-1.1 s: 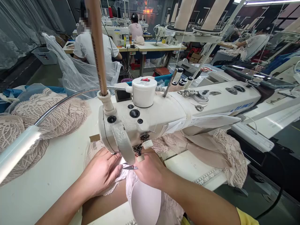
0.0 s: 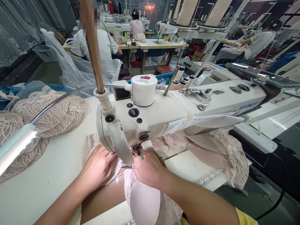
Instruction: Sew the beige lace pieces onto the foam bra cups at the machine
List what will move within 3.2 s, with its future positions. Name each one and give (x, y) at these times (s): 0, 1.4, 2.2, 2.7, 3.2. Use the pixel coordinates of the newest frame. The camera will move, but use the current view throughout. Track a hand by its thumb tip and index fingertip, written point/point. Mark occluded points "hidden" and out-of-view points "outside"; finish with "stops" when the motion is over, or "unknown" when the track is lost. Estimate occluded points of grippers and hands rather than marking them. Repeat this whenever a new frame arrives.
joined pair of lace bra cups: (130, 184) outside outside outside outside
black thread snips: (128, 167) (113, 174) (110, 178) (113, 178) (104, 182)
left hand: (115, 157)/(116, 160) (95, 190)/(99, 175) (102, 187)/(106, 190) (103, 189)/(90, 201) (107, 190)/(91, 201)
right hand: (136, 168)/(137, 171) (105, 185)/(114, 185) (108, 185)/(103, 178) (109, 185)/(109, 181) (106, 186)/(106, 183)

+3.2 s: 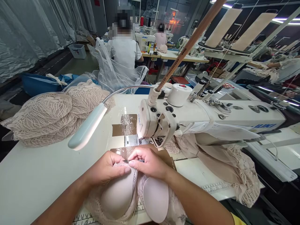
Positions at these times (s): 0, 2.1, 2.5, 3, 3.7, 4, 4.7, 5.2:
joined pair of lace bra cups: (137, 195) (57, 109) stops
black thread snips: (127, 161) (112, 154) (189, 147) (198, 161) (216, 189) hidden hidden hidden
foam bra cup with beige lace: hidden hidden hidden hidden (218, 198) outside (85, 204) outside
foam bra cup with beige lace: hidden hidden hidden hidden (242, 191) (224, 182) (102, 187) (87, 221)
left hand: (131, 167)/(116, 173) (64, 126)/(57, 111) (112, 175)/(117, 160) (173, 198)/(171, 182) (214, 180)/(206, 179) outside/(192, 215) (83, 193)/(88, 188) outside/(119, 222)
right hand: (129, 164)/(128, 163) (117, 159)/(110, 158) (192, 149)/(190, 148) (218, 176)/(215, 170) (218, 190)/(210, 187) (210, 165)/(199, 157) (196, 183)/(182, 169) outside

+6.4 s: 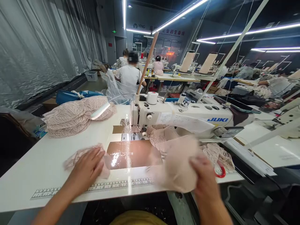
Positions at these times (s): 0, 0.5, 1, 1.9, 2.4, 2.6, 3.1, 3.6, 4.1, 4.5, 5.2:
foam bra cup with beige lace: (180, 164) (122, 197) (137, 214) (132, 206) (133, 187) (131, 183) (126, 205) (131, 194) (133, 187) (132, 182) (119, 149)
foam bra cup with beige lace: (87, 161) (71, 156) stops
left hand: (101, 163)/(104, 152) (127, 206)/(133, 187) unknown
right hand: (189, 160)/(185, 153) (125, 199)/(125, 204) (141, 195)/(142, 196) (155, 187)/(149, 211) (141, 182)/(141, 190) (141, 175)/(139, 178) (130, 201)/(134, 201) (131, 181)/(133, 186) (136, 169)/(137, 172) (136, 161)/(138, 164) (141, 144)/(137, 146)

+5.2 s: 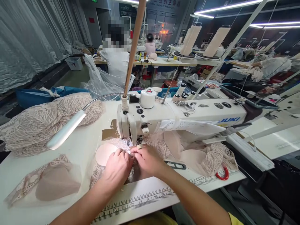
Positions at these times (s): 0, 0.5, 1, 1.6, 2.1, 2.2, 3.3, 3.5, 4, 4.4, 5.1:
foam bra cup with beige lace: (110, 161) (113, 162) (112, 157) (111, 150) (94, 158) (94, 158) (54, 175) (57, 176) stops
foam bra cup with beige lace: (48, 183) (48, 183) (48, 183) (48, 183) (48, 186) (47, 194) (245, 203) outside outside outside (129, 221)
left hand: (131, 155)/(128, 164) (125, 156)/(131, 152) (124, 151)/(128, 152) (125, 151)/(125, 145) (51, 172)/(49, 169) (43, 181)/(42, 185) (84, 201)/(80, 172) outside/(120, 205) outside/(121, 222) outside outside/(121, 197)
right hand: (137, 155)/(131, 158) (135, 157)/(130, 155) (136, 155)/(129, 150) (136, 156)/(129, 150) (134, 155)/(128, 151) (133, 156)/(127, 152) (190, 218)/(189, 205) outside outside outside/(136, 211) (136, 223)/outside

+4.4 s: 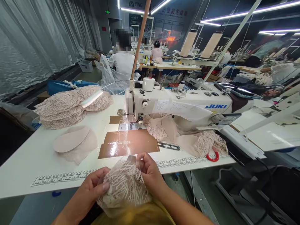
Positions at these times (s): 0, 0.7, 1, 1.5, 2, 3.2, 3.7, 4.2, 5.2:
foam bra cup with beige lace: (125, 184) (130, 170) (132, 169) (127, 181) (127, 177) (130, 167) (125, 153) (120, 133) (119, 130)
left hand: (111, 183)/(114, 182) (109, 166)/(124, 157) (128, 188)/(127, 186) (113, 174)/(113, 172) (127, 179)/(126, 182) (130, 161)/(130, 167) (115, 141)/(114, 143) (127, 135)/(129, 141) (130, 131)/(127, 136)
right hand: (129, 176)/(136, 163) (135, 165)/(139, 171) (144, 156)/(145, 157) (131, 176)/(129, 174) (130, 170)/(131, 174) (135, 155)/(135, 159) (142, 139)/(140, 141) (140, 134)/(134, 135) (138, 135)/(132, 130)

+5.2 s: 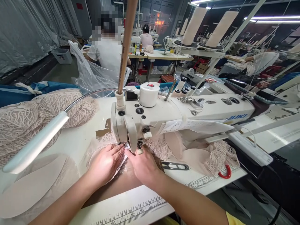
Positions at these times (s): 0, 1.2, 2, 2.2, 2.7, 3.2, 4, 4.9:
foam bra cup with beige lace: (109, 157) (115, 191) (120, 189) (119, 187) (114, 176) (108, 176) (110, 178) (103, 175)
left hand: (124, 156)/(121, 160) (112, 170)/(117, 160) (123, 168)/(127, 155) (122, 165)/(126, 152) (116, 166)/(125, 159) (117, 172)/(118, 177) (116, 171)/(117, 173) (126, 180)/(134, 173)
right hand: (135, 158)/(126, 149) (135, 164)/(126, 164) (138, 161)/(132, 161) (137, 160)/(131, 159) (136, 158)/(131, 160) (139, 165)/(132, 166) (144, 177)/(134, 176) (144, 180)/(133, 179)

